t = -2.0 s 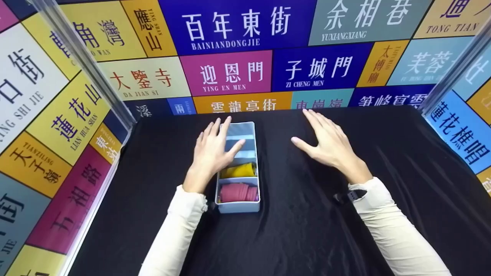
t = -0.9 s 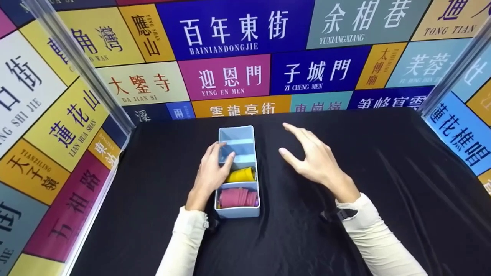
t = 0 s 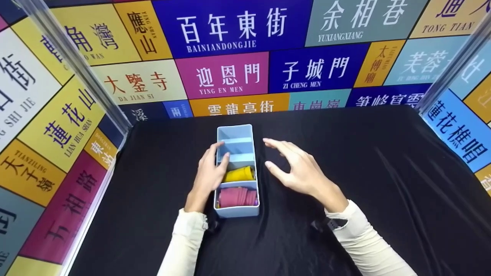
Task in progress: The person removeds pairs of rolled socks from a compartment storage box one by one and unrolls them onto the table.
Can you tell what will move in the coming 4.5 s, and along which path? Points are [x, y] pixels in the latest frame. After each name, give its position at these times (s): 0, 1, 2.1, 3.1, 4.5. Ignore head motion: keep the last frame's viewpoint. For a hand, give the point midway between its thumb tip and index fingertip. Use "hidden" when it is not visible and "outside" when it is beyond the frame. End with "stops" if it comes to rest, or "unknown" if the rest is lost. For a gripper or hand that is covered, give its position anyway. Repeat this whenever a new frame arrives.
right hand: [271, 149] [258, 166] [246, 191] [244, 194] [244, 196]

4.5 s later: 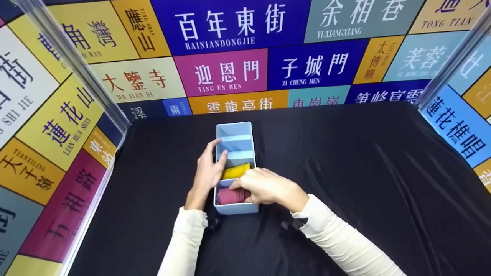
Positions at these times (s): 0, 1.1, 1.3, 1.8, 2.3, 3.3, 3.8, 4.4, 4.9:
pink striped pair of socks: [232, 195] [237, 188] [238, 186] [242, 181] [250, 174] [286, 171] [293, 173] [296, 171] [299, 170]
right hand: [244, 193] [245, 184] [246, 182] [250, 178] [258, 170] [293, 168] [300, 168] [303, 167] [306, 165]

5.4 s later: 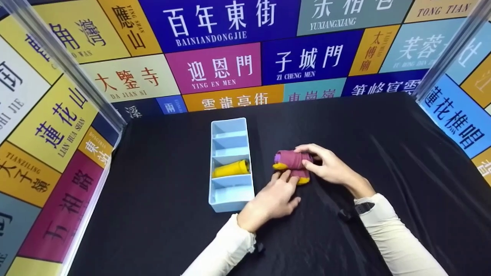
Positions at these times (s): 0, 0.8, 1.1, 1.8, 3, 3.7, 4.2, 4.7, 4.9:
right hand: [303, 154] [302, 152] [301, 154] [300, 151] [296, 144] [295, 142] [295, 139] [294, 137] [295, 135]

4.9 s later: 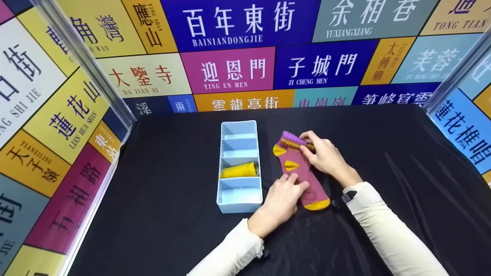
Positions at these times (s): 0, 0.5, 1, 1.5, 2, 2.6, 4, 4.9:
pink striped pair of socks: [298, 166] [298, 166] [297, 166] [297, 165] [297, 163] [297, 162] [303, 160] [304, 159]
right hand: [305, 140] [309, 141] [306, 144] [305, 141] [311, 137] [313, 141] [323, 142] [322, 144]

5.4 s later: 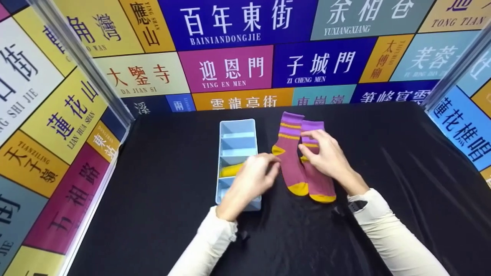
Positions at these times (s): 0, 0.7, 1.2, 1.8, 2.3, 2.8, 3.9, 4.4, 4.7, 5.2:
left hand: [284, 159] [239, 145] [230, 144] [229, 147] stops
right hand: [305, 138] [274, 146] [260, 155] [249, 164] [246, 165] [245, 164] [243, 168] [243, 168] [245, 167] [248, 161]

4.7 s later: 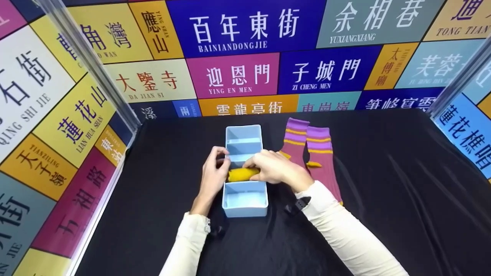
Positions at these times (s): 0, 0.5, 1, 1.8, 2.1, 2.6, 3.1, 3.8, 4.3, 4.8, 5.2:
rolled yellow pair of socks: [243, 174] [246, 169] [249, 163] [256, 160] [261, 160] [277, 158] [293, 162] [325, 163] [347, 164] [351, 166] [355, 168]
left hand: [233, 152] [233, 153] [233, 153] [233, 153] [233, 152] [233, 152] [233, 152] [233, 153] [232, 153] [233, 152] [249, 150]
right hand: [251, 173] [254, 166] [257, 160] [264, 157] [270, 161] [285, 156] [301, 158] [333, 157] [356, 157] [358, 158] [361, 160]

